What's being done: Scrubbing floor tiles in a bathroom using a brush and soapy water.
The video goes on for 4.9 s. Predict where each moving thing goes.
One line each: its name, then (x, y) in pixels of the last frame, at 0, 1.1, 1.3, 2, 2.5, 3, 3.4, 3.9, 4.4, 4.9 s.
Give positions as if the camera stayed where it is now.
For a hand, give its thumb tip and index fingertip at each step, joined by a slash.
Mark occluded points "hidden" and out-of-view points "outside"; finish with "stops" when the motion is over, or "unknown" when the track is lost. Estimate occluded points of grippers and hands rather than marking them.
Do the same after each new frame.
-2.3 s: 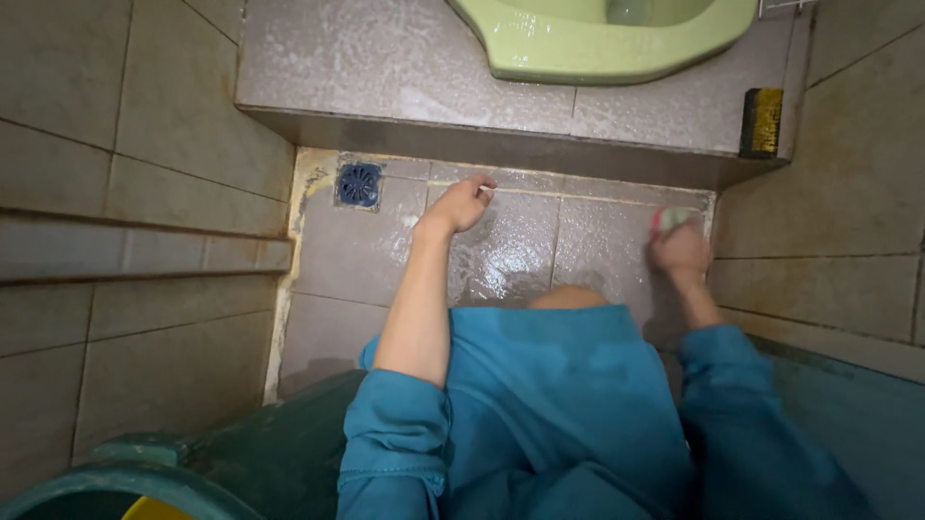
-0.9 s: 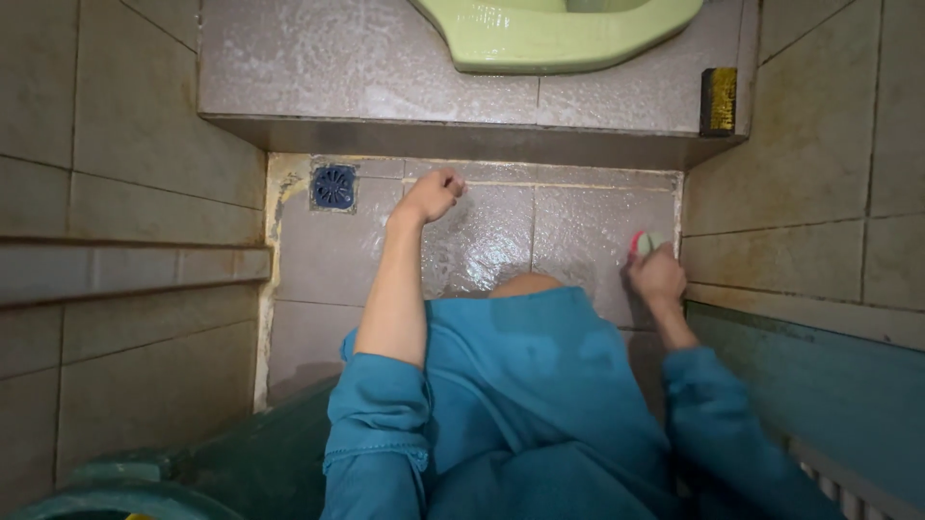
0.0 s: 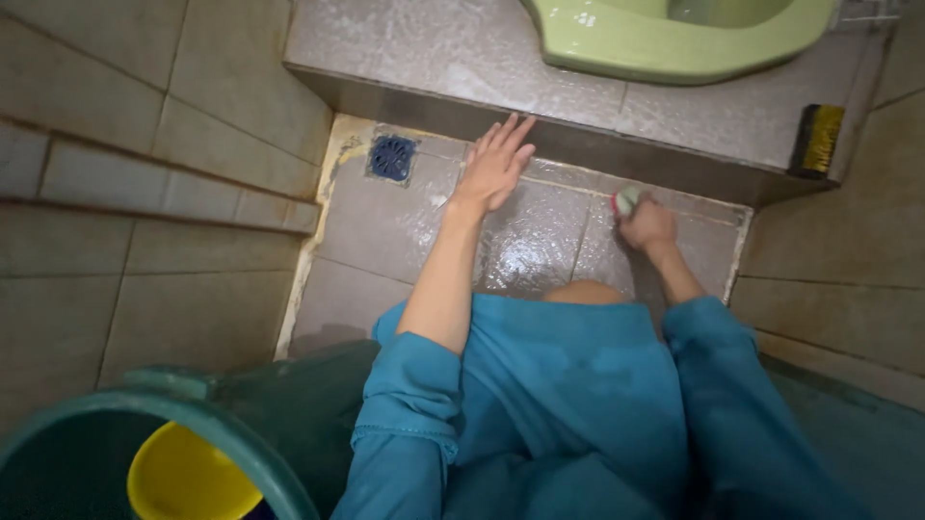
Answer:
small green and red scrub brush: (626, 204) (537, 200) (553, 184) (539, 187) (475, 169) (476, 181) (474, 163) (437, 158) (424, 201) (420, 168)
left hand: (529, 149)/(529, 118) (386, 160)/(386, 143) (373, 168)/(372, 153) (329, 177)/(324, 166) (299, 194)/(303, 182) (308, 157)/(307, 147) (302, 142)/(304, 134) (288, 194)/(292, 188) (270, 211)/(275, 204) (262, 202)/(264, 193)
right hand: (626, 212)/(649, 201) (539, 207)/(553, 193) (544, 196)/(560, 180) (533, 204)/(543, 186) (467, 175)/(491, 169) (473, 185)/(480, 168) (470, 183)/(478, 163) (436, 169)/(452, 153) (425, 205)/(430, 186) (424, 183)/(436, 166)

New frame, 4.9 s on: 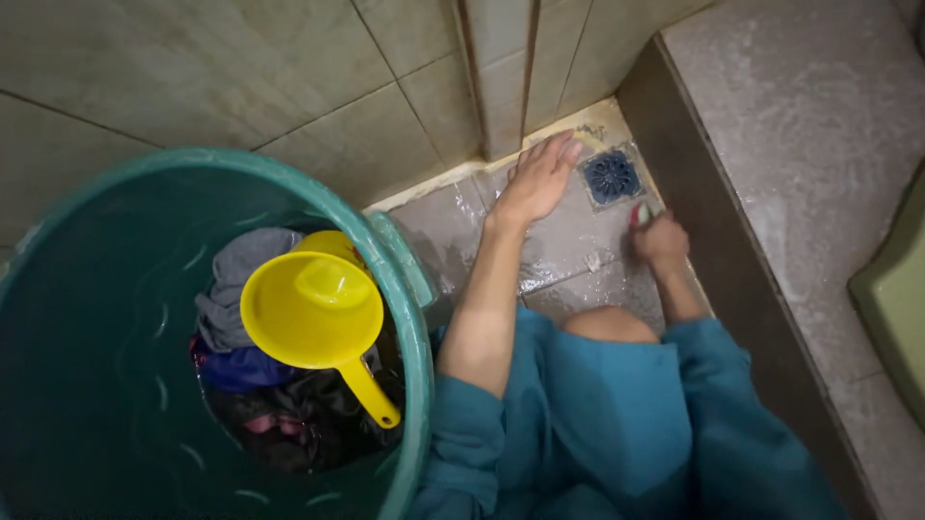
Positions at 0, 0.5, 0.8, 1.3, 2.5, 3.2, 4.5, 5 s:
small green and red scrub brush: (642, 217) (620, 184) (628, 181) (600, 189) (586, 127) (625, 105) (593, 142) (546, 169)
left hand: (576, 147)/(567, 129) (554, 143)/(543, 136) (558, 127)/(544, 120) (539, 141)/(530, 102) (529, 147)/(520, 138) (535, 147)/(531, 142) (529, 149)/(527, 140) (523, 159)/(519, 151)
right hand: (633, 232)/(652, 228) (615, 199)/(633, 198) (620, 187)/(637, 183) (596, 195)/(608, 185) (578, 138)/(600, 129) (611, 114)/(637, 106) (586, 150)/(604, 149) (535, 180)/(554, 168)

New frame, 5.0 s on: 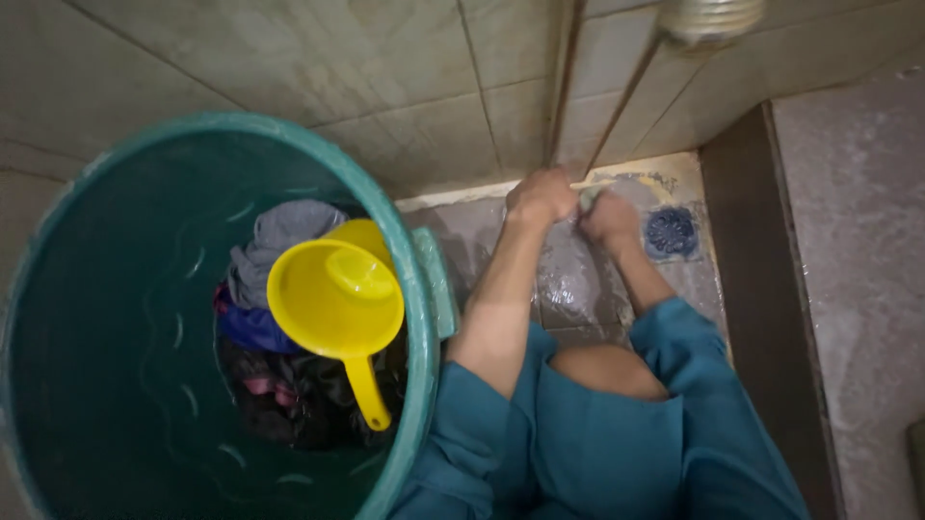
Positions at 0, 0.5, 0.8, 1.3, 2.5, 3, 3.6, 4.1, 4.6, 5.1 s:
small green and red scrub brush: (590, 201) (578, 202) (571, 203) (603, 257) (573, 304) (598, 327) (629, 357) (652, 418) (666, 448) (654, 500)
left hand: (565, 195)/(564, 183) (549, 179)/(550, 173) (557, 184)/(559, 183) (567, 202)/(567, 201) (549, 256)/(554, 238) (667, 297)/(657, 276) (660, 292)/(664, 280) (695, 334)/(695, 323) (749, 397)/(745, 383) (765, 461)/(770, 453)
right hand: (575, 210)/(598, 201) (541, 217)/(548, 205) (569, 220)/(586, 203) (595, 277)/(609, 258) (570, 309)/(584, 293) (638, 298)/(657, 295) (623, 359)/(638, 355) (634, 426)/(649, 422) (652, 459)/(666, 462) (652, 510)/(665, 507)

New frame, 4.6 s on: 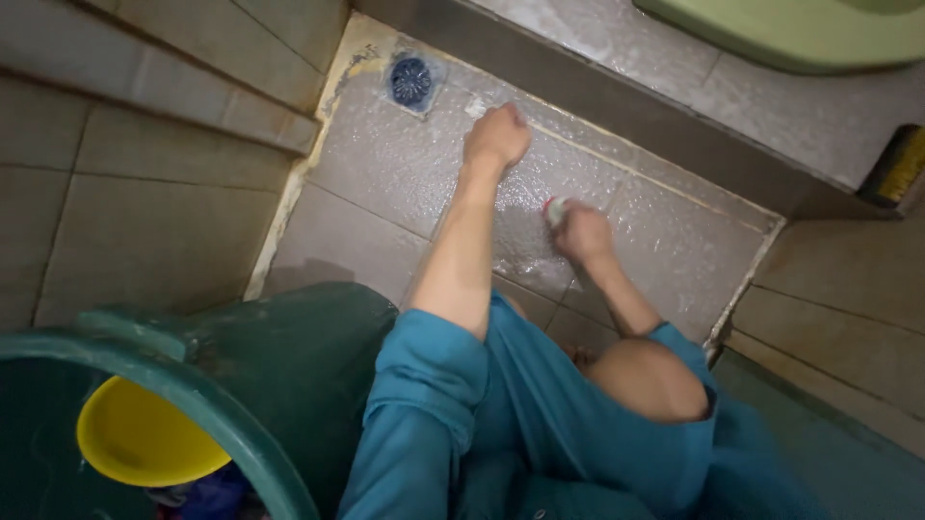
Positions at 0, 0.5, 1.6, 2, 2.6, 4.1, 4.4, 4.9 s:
small green and red scrub brush: (556, 212) (596, 250) (626, 279) (640, 265) (630, 267) (680, 245) (668, 246) (672, 261)
left hand: (518, 122)/(515, 118) (578, 143)/(581, 134) (529, 148)/(528, 144) (531, 156)/(534, 151) (582, 150)/(580, 139) (620, 112)/(618, 101) (625, 109)/(616, 103) (616, 111)/(610, 95)
right hand: (558, 230)/(567, 220) (602, 257)/(607, 245) (619, 283)/(628, 275) (633, 275)/(647, 264) (633, 277)/(647, 274) (672, 250)/(698, 248) (658, 251)/(687, 245) (664, 274)/(683, 268)

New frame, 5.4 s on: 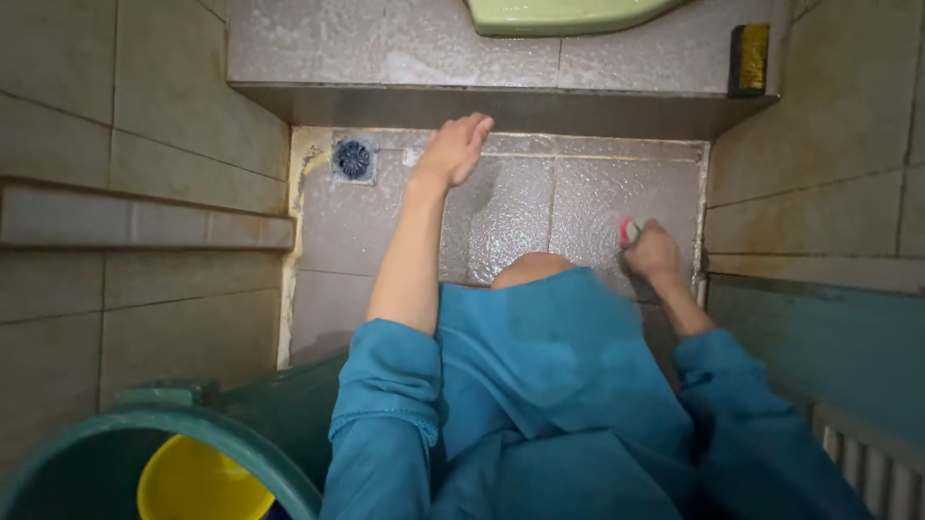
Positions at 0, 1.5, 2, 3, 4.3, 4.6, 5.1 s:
small green and red scrub brush: (630, 233) (567, 197) (596, 198) (641, 244) (654, 169) (621, 179) (573, 166)
left hand: (486, 122)/(485, 121) (481, 143)/(476, 141) (487, 142)/(482, 140) (488, 140)/(478, 136) (483, 152)/(474, 147) (487, 143)/(479, 140) (473, 150)/(464, 148)
right hand: (628, 233)/(646, 226) (563, 197)/(577, 189) (590, 211)/(601, 200) (640, 238)/(656, 231) (639, 173)/(664, 170) (605, 194)/(624, 183) (565, 171)/(585, 168)

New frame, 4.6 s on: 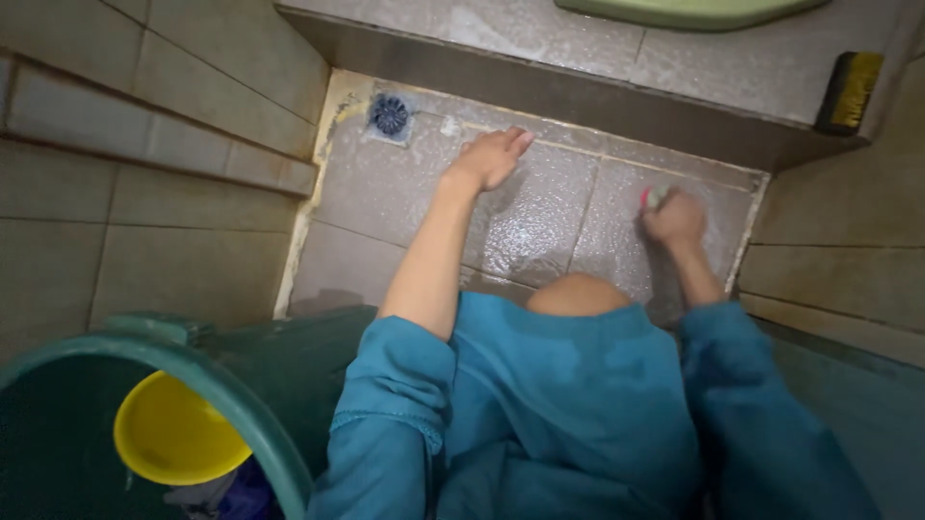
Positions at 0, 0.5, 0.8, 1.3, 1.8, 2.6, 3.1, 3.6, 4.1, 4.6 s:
small green and red scrub brush: (655, 198) (609, 176) (594, 186) (540, 180) (520, 181) (459, 163) (440, 235) (466, 235) (497, 185) (518, 244)
left hand: (528, 137)/(519, 131) (512, 142)/(501, 137) (506, 142)/(499, 136) (462, 150)/(454, 141) (416, 148)/(414, 141) (378, 170)/(380, 169) (392, 171)/(393, 170) (387, 172)/(390, 170) (396, 179)/(394, 179) (388, 175)/(385, 175)
right hand: (636, 210)/(657, 203) (599, 179)/(621, 180) (591, 194)/(603, 183) (544, 188)/(557, 173) (517, 194)/(525, 178) (458, 180)/(468, 167) (457, 235)/(453, 219) (476, 247)/(475, 235) (499, 200)/(511, 187) (535, 244)/(538, 230)

